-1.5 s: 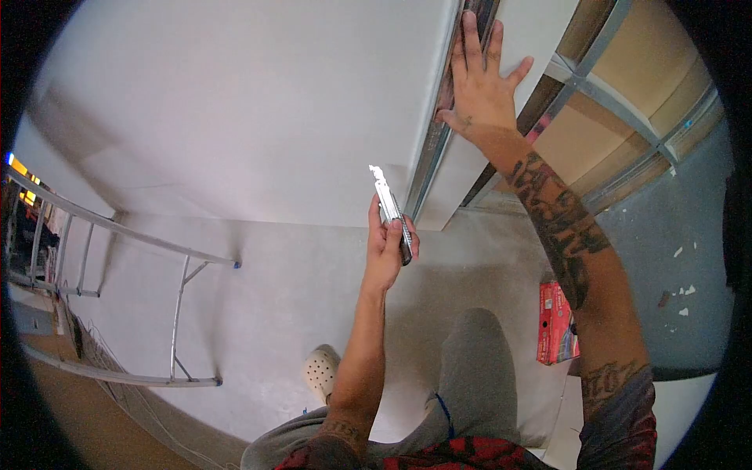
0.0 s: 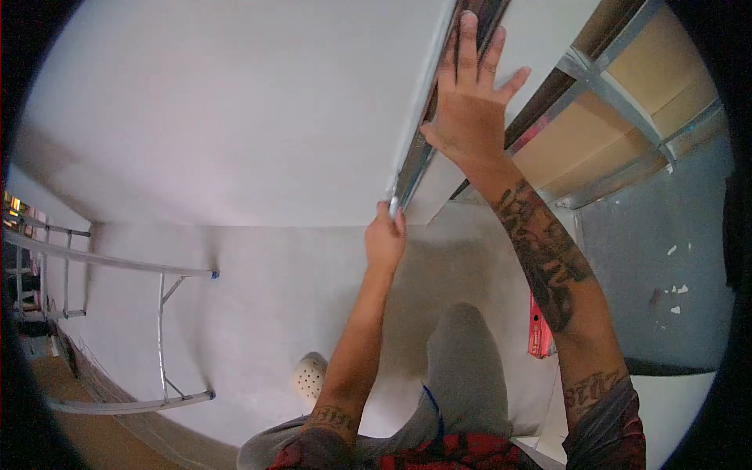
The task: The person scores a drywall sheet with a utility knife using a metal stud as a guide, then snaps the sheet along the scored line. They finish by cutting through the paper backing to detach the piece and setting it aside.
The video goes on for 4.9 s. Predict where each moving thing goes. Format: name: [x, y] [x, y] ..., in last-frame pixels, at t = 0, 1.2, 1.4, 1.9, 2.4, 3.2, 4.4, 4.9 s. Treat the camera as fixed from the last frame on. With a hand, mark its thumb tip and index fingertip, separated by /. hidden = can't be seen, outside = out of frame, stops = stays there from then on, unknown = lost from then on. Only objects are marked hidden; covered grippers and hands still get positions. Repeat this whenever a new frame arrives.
utility knife: [394, 206] [375, 243] [376, 242] [379, 240] [385, 218] [408, 157] [369, 242] [374, 231]
metal stud: [444, 100] [421, 145] [422, 140] [426, 129] [439, 83] [456, 22] [428, 101] [433, 80]
left hand: [399, 212]/[390, 210] [373, 233]/[376, 230] [374, 231]/[376, 230] [376, 227]/[377, 229] [384, 202]/[383, 202] [405, 119]/[413, 113] [368, 232]/[371, 233] [373, 216]/[375, 219]
right hand: [429, 110]/[450, 33] [433, 121]/[457, 42] [437, 114]/[458, 40] [435, 116]/[459, 43] [422, 116]/[441, 42] [422, 101]/[430, 48] [421, 120]/[435, 58] [421, 112]/[429, 46]

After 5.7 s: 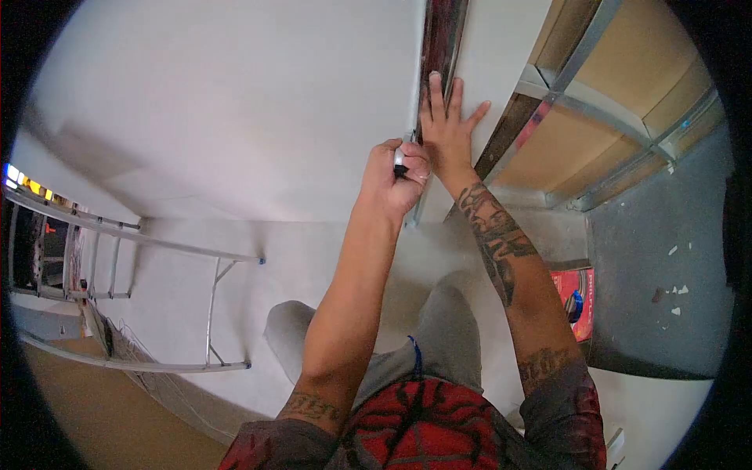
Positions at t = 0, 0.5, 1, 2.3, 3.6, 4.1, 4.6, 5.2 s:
utility knife: [401, 162] [297, 67] hidden hidden hidden hidden hidden hidden
metal stud: [438, 65] [442, 16] outside hidden hidden hidden hidden hidden
large white drywall sheet: [259, 106] [259, 106] [259, 106] [259, 106] [259, 106] [259, 106] [259, 106] outside
left hand: [402, 146]/[402, 146] [307, 78]/[311, 60] unknown

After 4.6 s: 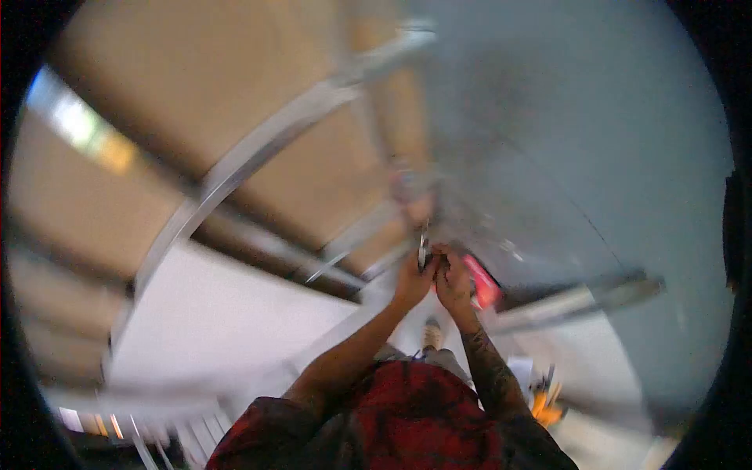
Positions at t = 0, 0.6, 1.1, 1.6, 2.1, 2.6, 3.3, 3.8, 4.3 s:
utility knife: [423, 249] [197, 294] [195, 276] [218, 351] [223, 366] [149, 376] [149, 368] [149, 367] [156, 357]
large white drywall sheet: [223, 323] [181, 341] [181, 356] [172, 376] [192, 384] [201, 373] [209, 369] [194, 370] [205, 377]
narrow drywall strip: hidden hidden hidden hidden hidden hidden [252, 317] [209, 333] [200, 369]
left hand: [436, 259]/[434, 253] [202, 286]/[199, 282] [207, 272]/[172, 295] [225, 337]/[190, 357] [224, 355]/[195, 373] [150, 368]/[142, 362] [162, 363]/[156, 365] [161, 366]/[156, 367] [160, 356]/[162, 356]
right hand: [438, 266]/[441, 247] [212, 269]/[220, 258] [228, 284]/[225, 272] [242, 360]/[220, 354] [253, 364]/[233, 361] [254, 338]/[245, 321] [252, 300]/[254, 287] [195, 309]/[196, 284] [169, 341]/[171, 334]

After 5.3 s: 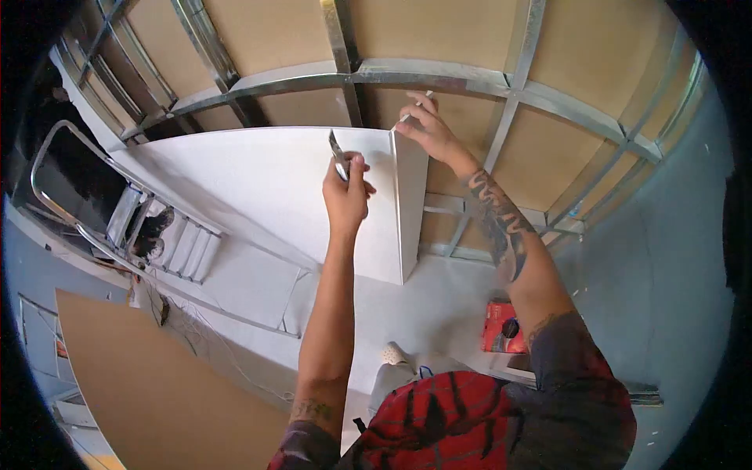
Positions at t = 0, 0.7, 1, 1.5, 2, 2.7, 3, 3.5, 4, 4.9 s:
utility knife: [341, 161] [378, 227] [365, 239] [380, 162] [380, 164] [380, 147] [384, 149] [385, 140] [393, 198] [396, 227]
narrow drywall strip: [411, 188] [405, 198] [401, 237] [404, 167] [410, 168] [419, 176] [420, 176] [423, 171] [424, 172] [417, 222]
left hand: [364, 159]/[363, 160] [398, 235]/[366, 227] [386, 247]/[352, 241] [394, 183]/[369, 164] [378, 181]/[383, 177] [392, 160]/[380, 157] [395, 162]/[382, 161] [397, 151]/[388, 157] [402, 205]/[393, 208] unknown
right hand: [396, 129]/[400, 120] [402, 119]/[403, 95] [387, 116]/[386, 97] [387, 126]/[382, 113] [393, 124]/[393, 109] [392, 126]/[397, 105] [390, 126]/[396, 104] [399, 117]/[398, 106] [383, 135]/[386, 108] unknown

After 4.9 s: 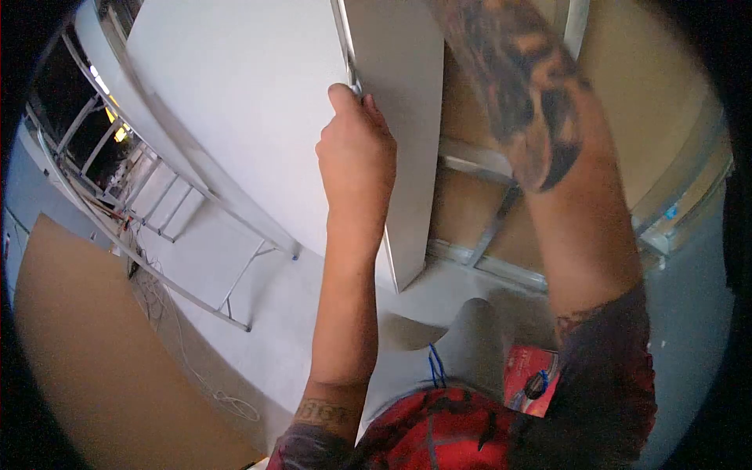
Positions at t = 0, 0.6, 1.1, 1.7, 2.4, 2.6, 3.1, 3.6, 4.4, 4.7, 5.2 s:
utility knife: [366, 149] [379, 205] [388, 242] [394, 277] [395, 282] [394, 280] [396, 292] [397, 291] [396, 307] [364, 313] [135, 21]
narrow drywall strip: outside [381, 229] [387, 242] [389, 255] [402, 265] [401, 267] [403, 265] [402, 260] [395, 242] [382, 117] [351, 5]

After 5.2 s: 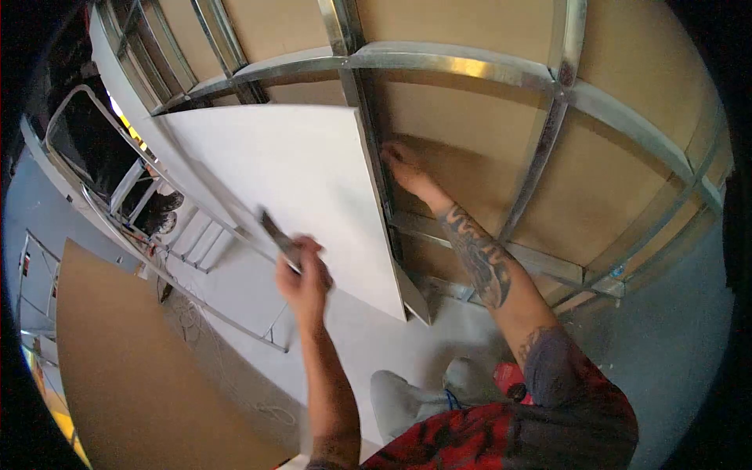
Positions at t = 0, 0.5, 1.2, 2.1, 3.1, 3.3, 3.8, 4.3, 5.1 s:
utility knife: [286, 244] [414, 289] [475, 356] [461, 347] [608, 402] hidden hidden hidden [426, 195]
large white drywall sheet: [294, 182] [294, 182] [294, 182] [294, 182] [294, 182] [294, 182] [294, 182] [294, 182] [265, 204]
narrow drywall strip: [405, 288] [405, 288] [409, 276] [418, 307] [638, 377] hidden hidden outside hidden
left hand: [311, 250]/[313, 247] [418, 297]/[421, 296] [429, 308]/[425, 304] [412, 305]/[413, 299] [602, 335]/[612, 323] [673, 387]/[684, 368] unknown
right hand: [385, 154]/[384, 146] [439, 286]/[424, 291] [475, 352]/[467, 355] [460, 344]/[454, 344] [607, 386]/[603, 387] unknown

